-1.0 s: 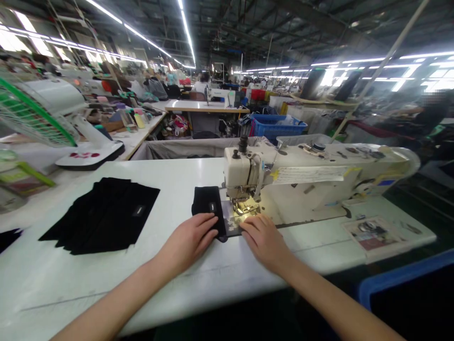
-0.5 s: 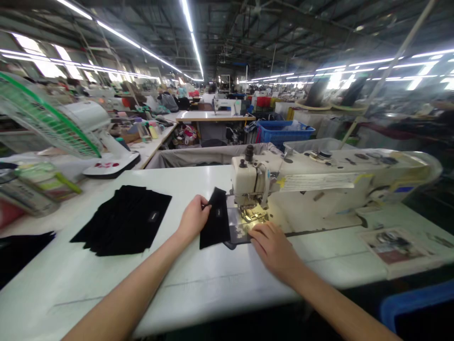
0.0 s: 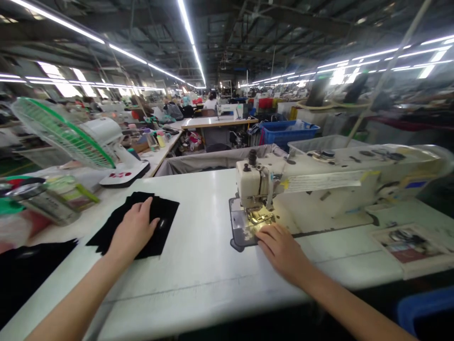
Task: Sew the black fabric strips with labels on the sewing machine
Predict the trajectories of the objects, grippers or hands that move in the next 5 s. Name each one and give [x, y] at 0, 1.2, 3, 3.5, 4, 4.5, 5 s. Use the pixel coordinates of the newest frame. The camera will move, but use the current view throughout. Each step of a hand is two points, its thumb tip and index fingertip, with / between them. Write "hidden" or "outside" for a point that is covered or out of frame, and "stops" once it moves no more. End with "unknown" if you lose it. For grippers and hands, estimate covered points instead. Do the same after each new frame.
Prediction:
stack of black fabric strips: hidden outside outside outside outside [337, 249] [340, 253]
right hand: [261, 241]/[256, 237] outside outside outside outside [367, 225]/[367, 213] [356, 222]/[361, 219]

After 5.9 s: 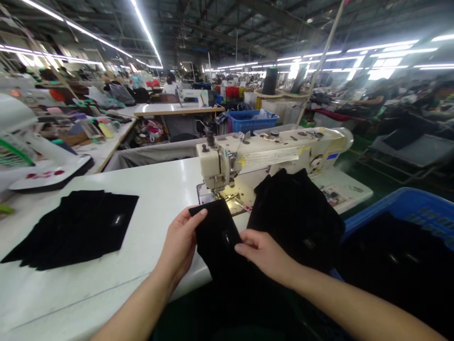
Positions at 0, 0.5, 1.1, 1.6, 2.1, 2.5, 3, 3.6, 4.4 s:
black fabric strip with label: [220, 242] [205, 246] [212, 243] [211, 237] [212, 233] [211, 234] [211, 232] [210, 231] [209, 220]
left hand: [211, 210]/[208, 208] [210, 204]/[207, 207] [214, 214]/[218, 207] [216, 211]/[219, 205] [216, 209]/[219, 203] [215, 208]/[220, 202] [215, 209]/[219, 201] [214, 207]/[218, 200] [211, 199]/[215, 197]
right hand: [231, 247]/[234, 248] [223, 261]/[230, 268] [224, 251]/[228, 267] [237, 256]/[228, 255] [233, 252]/[226, 250] [233, 254]/[226, 251] [233, 256]/[225, 250] [231, 254]/[224, 249] [226, 241]/[223, 240]

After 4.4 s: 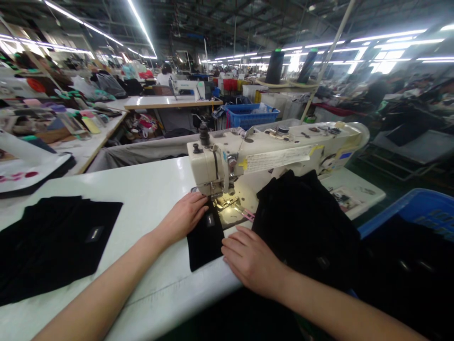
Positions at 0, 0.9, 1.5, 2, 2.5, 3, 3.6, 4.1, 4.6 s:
black fabric strip with label: [205, 232] [200, 208] [196, 197] [192, 190] [191, 189] [183, 201] [180, 208] [138, 221] [65, 245]
left hand: [208, 207]/[212, 203] [215, 248]/[222, 234] [211, 226]/[216, 215] [210, 215]/[216, 209] [209, 214]/[215, 208] [202, 227]/[208, 217] [172, 202]/[167, 205] unknown
right hand: [225, 259]/[222, 258] [223, 238]/[218, 233] [218, 222]/[216, 217] [225, 233]/[223, 231] [265, 189]/[265, 181] [268, 189]/[265, 190] [265, 213]/[264, 200] [281, 206]/[276, 203] [280, 221]/[274, 222]

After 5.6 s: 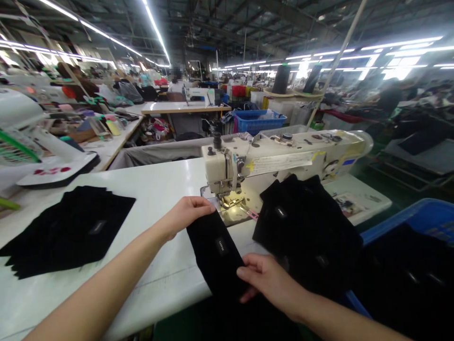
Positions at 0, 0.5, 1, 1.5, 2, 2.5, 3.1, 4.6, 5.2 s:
black fabric strip with label: [216, 254] [220, 246] [219, 240] [219, 239] [219, 237] [219, 235] [217, 227] [209, 196] [206, 186]
left hand: [216, 208]/[212, 212] [219, 215]/[223, 213] [220, 212]/[224, 209] [220, 211]/[224, 208] [219, 211]/[224, 207] [219, 213]/[223, 204] [218, 207]/[219, 201] [221, 225]/[224, 219] [218, 212]/[222, 208]
right hand: [232, 271]/[237, 278] [230, 261]/[235, 289] [237, 269]/[231, 261] [238, 267]/[231, 260] [240, 267]/[230, 258] [241, 269]/[231, 260] [233, 260]/[230, 255] [225, 233]/[222, 222] [234, 260]/[227, 248]

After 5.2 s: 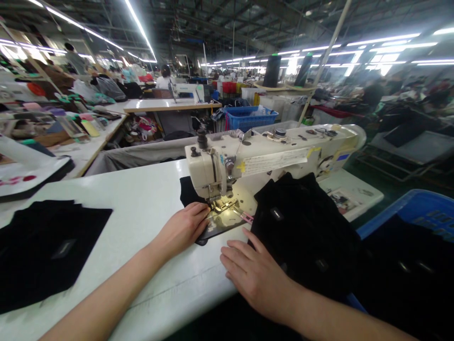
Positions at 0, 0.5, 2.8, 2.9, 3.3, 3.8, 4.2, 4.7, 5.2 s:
black fabric strip with label: [192, 193] [189, 192] hidden [55, 253] stops
black fabric strip with label: [283, 216] [283, 216] [289, 213] [288, 215] [243, 254] [235, 253] [206, 253] [210, 266] [208, 255]
right hand: [227, 273]/[220, 261] [229, 272]/[222, 263] [289, 188]/[286, 192] [289, 189]/[285, 193] [264, 213]/[261, 220] [252, 209]/[253, 213] [247, 272]/[238, 257] [240, 292]/[231, 291] [235, 283]/[225, 281]

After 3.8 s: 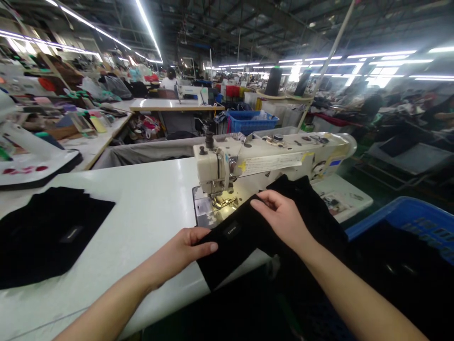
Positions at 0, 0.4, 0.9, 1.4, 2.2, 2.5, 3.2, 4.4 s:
black fabric strip with label: [234, 239] [207, 240] [210, 253] [209, 244] [208, 242] [208, 240] [207, 236] [204, 209]
left hand: [223, 246]/[221, 250] [197, 206]/[195, 212] [211, 210]/[213, 211] [207, 205]/[205, 209] [206, 203]/[204, 207] [207, 202]/[203, 206] [206, 200]/[201, 203] [215, 248]/[221, 237]
right hand: [250, 203]/[251, 207] [243, 257]/[236, 244] [236, 274]/[228, 274] [233, 267]/[223, 266] [230, 265]/[222, 263] [230, 265]/[222, 263] [229, 266]/[222, 262] [223, 240]/[217, 238]

